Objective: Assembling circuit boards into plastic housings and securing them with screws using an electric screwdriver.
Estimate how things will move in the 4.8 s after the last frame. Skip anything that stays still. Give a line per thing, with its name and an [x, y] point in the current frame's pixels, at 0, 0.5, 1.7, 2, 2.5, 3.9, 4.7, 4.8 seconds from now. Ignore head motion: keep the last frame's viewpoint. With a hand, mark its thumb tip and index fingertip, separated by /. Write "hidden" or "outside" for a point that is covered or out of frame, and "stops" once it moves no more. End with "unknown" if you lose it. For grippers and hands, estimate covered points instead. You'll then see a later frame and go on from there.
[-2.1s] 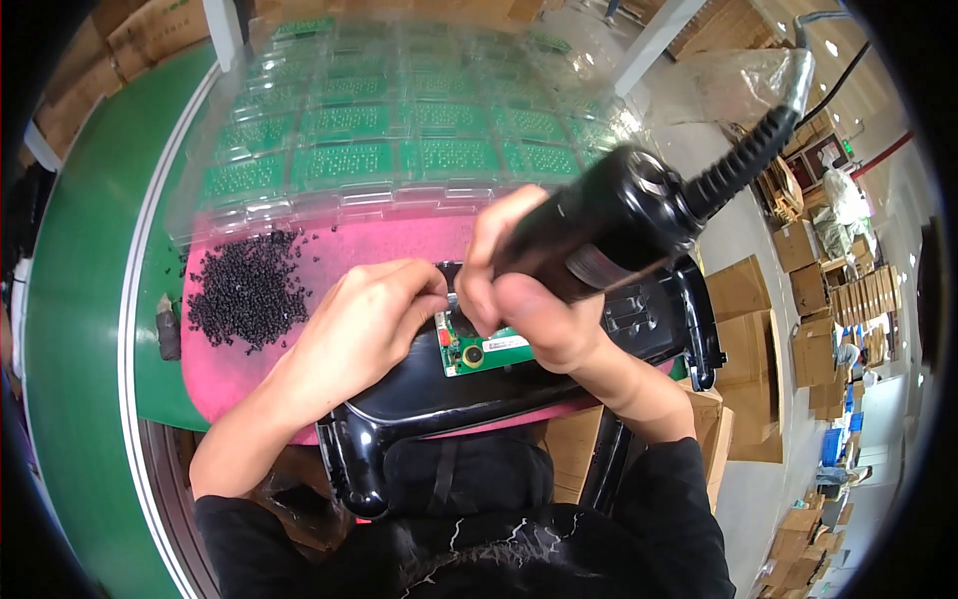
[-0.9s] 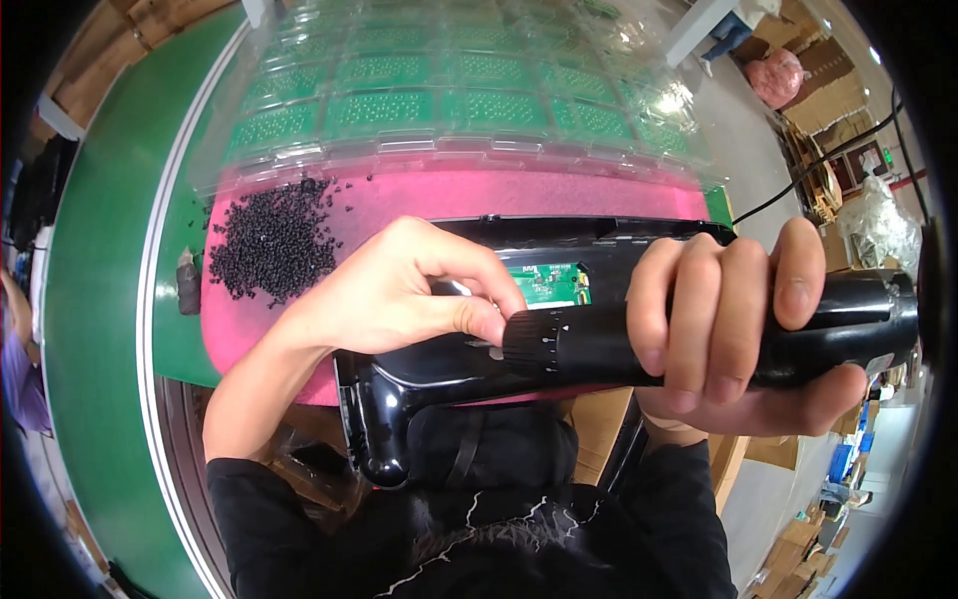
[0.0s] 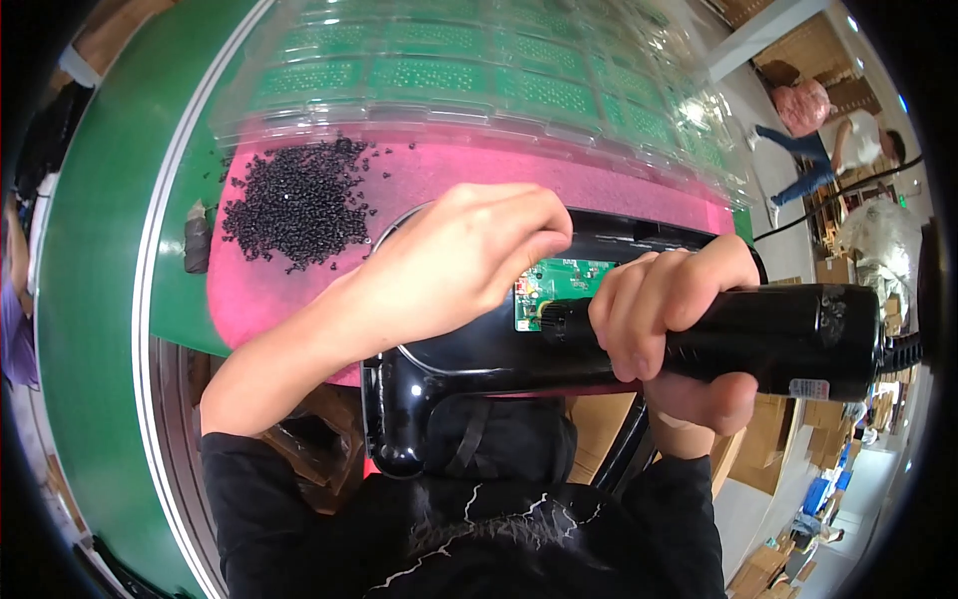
black electric screwdriver: [711, 332] [728, 333] [768, 321] [764, 320] [763, 338] [689, 189] stops
black plastic housing: hidden hidden hidden hidden hidden [619, 416] [597, 450] [636, 450]
left hand: [553, 244]/[551, 228] [524, 298]/[522, 275] [525, 432]/[597, 436] [569, 421]/[658, 376] [497, 184]/[521, 168] unknown
right hand: [767, 411]/[686, 291] [801, 438]/[724, 286] [829, 347]/[764, 269] [833, 350]/[768, 269] [816, 410]/[777, 300] [647, 407]/[645, 410] [603, 451]/[603, 456] [643, 457]/[640, 460]

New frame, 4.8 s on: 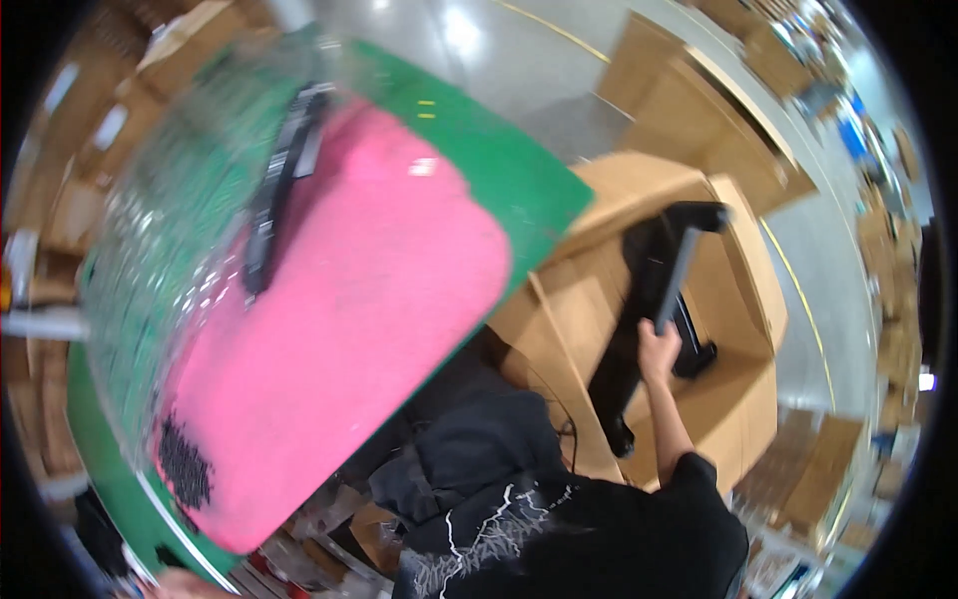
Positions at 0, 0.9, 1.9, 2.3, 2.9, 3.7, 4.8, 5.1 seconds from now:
black plastic housing: [641, 314] [419, 349] [406, 346] [371, 348] stops
green circuit board: hidden [166, 109] [145, 168] [183, 389] [283, 444] [299, 395] [291, 397] [273, 391]
left hand: [125, 544]/[121, 531] [242, 398]/[228, 393] [221, 392]/[196, 375] [197, 412]/[141, 396] [286, 476]/[234, 424] [301, 448]/[263, 398] [303, 436]/[260, 393] [182, 400]/[173, 394]
right hand: [645, 321]/[647, 324] [213, 119]/[213, 101] [163, 140]/[147, 143] [193, 369]/[146, 367] [349, 420]/[302, 365] [364, 379]/[309, 335] [368, 367]/[309, 315] [345, 133]/[331, 93]

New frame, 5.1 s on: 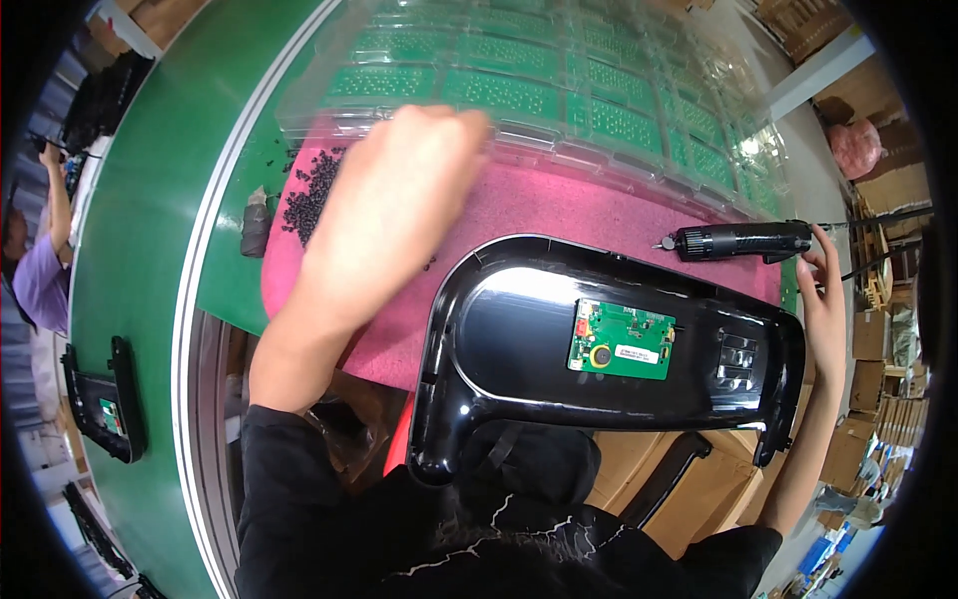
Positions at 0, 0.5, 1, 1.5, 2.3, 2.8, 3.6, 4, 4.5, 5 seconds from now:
black electric screwdriver: [741, 240] [749, 184] [774, 252] [785, 322] [790, 303] [784, 294] [780, 318] [768, 340] [756, 303] [738, 270]
left hand: [479, 169]/[474, 148] [426, 160]/[427, 161] [579, 246]/[595, 223] [586, 283]/[602, 272] [580, 282]/[587, 266] [544, 301]/[581, 298] [539, 299]/[581, 297] [586, 309]/[612, 285] [576, 288]/[593, 268] [534, 262]/[565, 251]
right hand: [798, 264]/[806, 230] [762, 161]/[753, 124] [868, 251]/[835, 188] [886, 424]/[880, 329] [857, 374]/[826, 270] [823, 307]/[780, 254] [839, 381]/[813, 294] [854, 466]/[860, 348] [845, 437]/[831, 289] [821, 292]/[752, 221]

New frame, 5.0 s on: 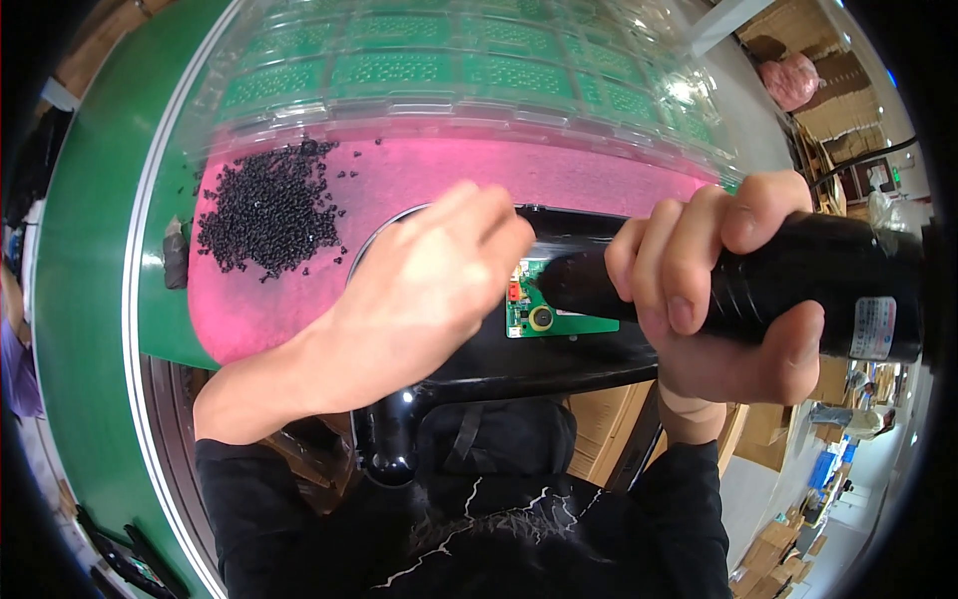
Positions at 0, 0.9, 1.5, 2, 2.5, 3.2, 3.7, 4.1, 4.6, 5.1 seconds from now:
black electric screwdriver: [733, 285] [710, 220] [765, 339] [745, 352] [736, 353] [739, 351] [744, 352] [728, 332] [718, 342] [741, 358]
left hand: [472, 257]/[506, 241] [504, 224]/[509, 209] [535, 277]/[543, 276] [527, 284]/[538, 285] [530, 295]/[532, 291] [528, 300]/[534, 284] [536, 301]/[543, 284] [528, 269]/[549, 254] [528, 287]/[549, 252] [524, 314]/[565, 277]
right hand: [838, 326]/[744, 210] [695, 256]/[633, 179] [887, 445]/[881, 340] [853, 483]/[852, 356] [839, 479]/[829, 351] [835, 481]/[825, 340] [847, 484]/[851, 354] [820, 410]/[749, 289] [732, 495]/[675, 321] [823, 508]/[804, 348]

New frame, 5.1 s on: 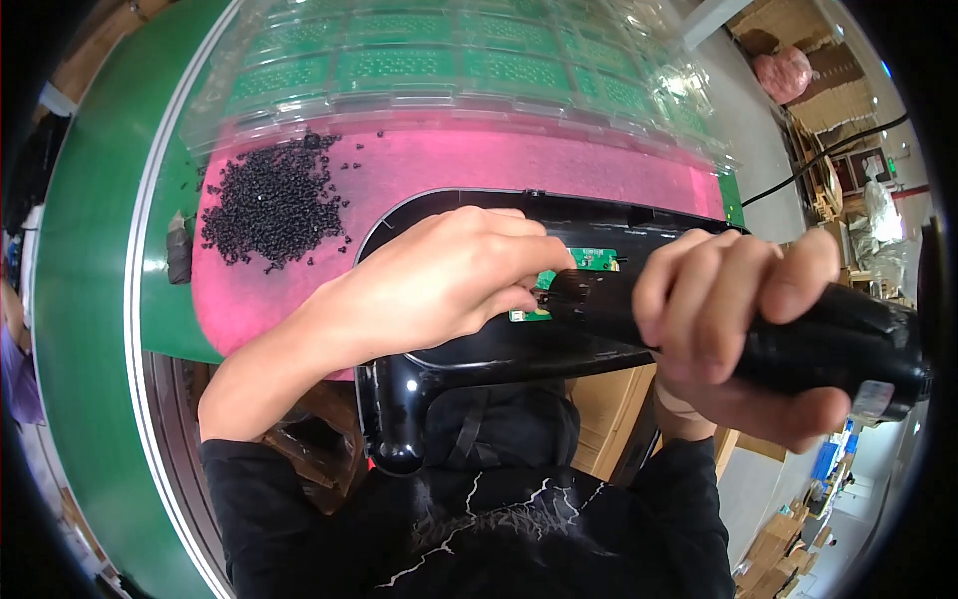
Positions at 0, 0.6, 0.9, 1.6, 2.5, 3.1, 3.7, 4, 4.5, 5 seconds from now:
black electric screwdriver: [733, 326] [775, 319] [768, 296] [743, 231] [675, 175] stops
black plastic housing: [551, 307] [551, 307] [551, 307] [540, 312] [134, 325] [56, 323] [66, 392] stops
green circuit board: [566, 277] [566, 277] [566, 277] [553, 298] [127, 334] [58, 337] [72, 405] stops
black plastic housing: [639, 442] [639, 442] [639, 442] [639, 442] [646, 424] [634, 423] [613, 402] [675, 443] [593, 340] [545, 323]
left hand: [521, 297]/[559, 259] [506, 388]/[549, 153] [462, 210]/[437, 151] [465, 235]/[473, 203] unknown
right hand: [829, 461]/[789, 298] [859, 401]/[825, 286] [825, 322]/[763, 251] [808, 190]/[756, 173] [662, 421]/[670, 427] [600, 448]/[618, 451] [588, 440]/[585, 448] [658, 461]/[653, 453] [571, 414]/[576, 390] [602, 285]/[596, 276]

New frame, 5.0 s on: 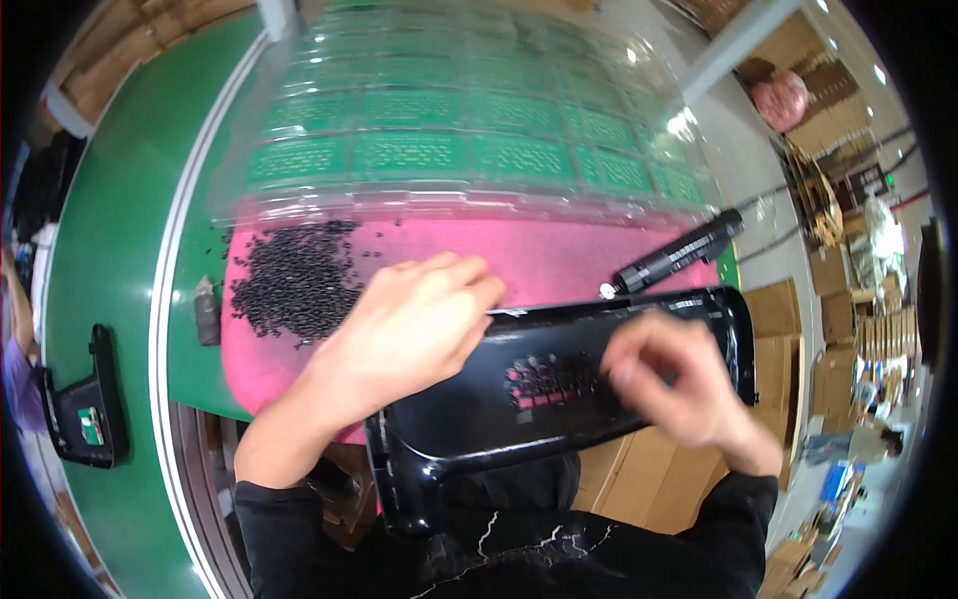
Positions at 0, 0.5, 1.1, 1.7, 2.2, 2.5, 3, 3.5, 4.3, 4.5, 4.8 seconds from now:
black electric screwdriver: [677, 255] [677, 255] [677, 255] [677, 255] [677, 255] [677, 255] [677, 255] [677, 255] [647, 207] [621, 194] [558, 179]
black plastic housing: [557, 386] [561, 379] [516, 349] stops
green circuit board: hidden [355, 8] [371, 11] [533, 302] [511, 405] [503, 353] [497, 352] [505, 349] [504, 337] stops
left hand: [478, 320]/[474, 300] [497, 306]/[492, 286] [460, 240]/[474, 203] [447, 318]/[490, 249] [441, 418]/[483, 357] [434, 385]/[457, 319] [435, 381]/[454, 316] [440, 386]/[459, 314] [337, 231]/[350, 209] [338, 231]/[348, 217] [348, 219]/[350, 214]
right hand: [608, 363]/[603, 355] [372, 40]/[380, 18] [400, 22]/outside [613, 297]/[627, 274] [550, 452]/[569, 381] [546, 392]/[557, 333] [543, 384]/[550, 323] [550, 385]/[556, 318] [690, 175]/[708, 154] [626, 169]/[620, 153] [591, 130]/[563, 109]

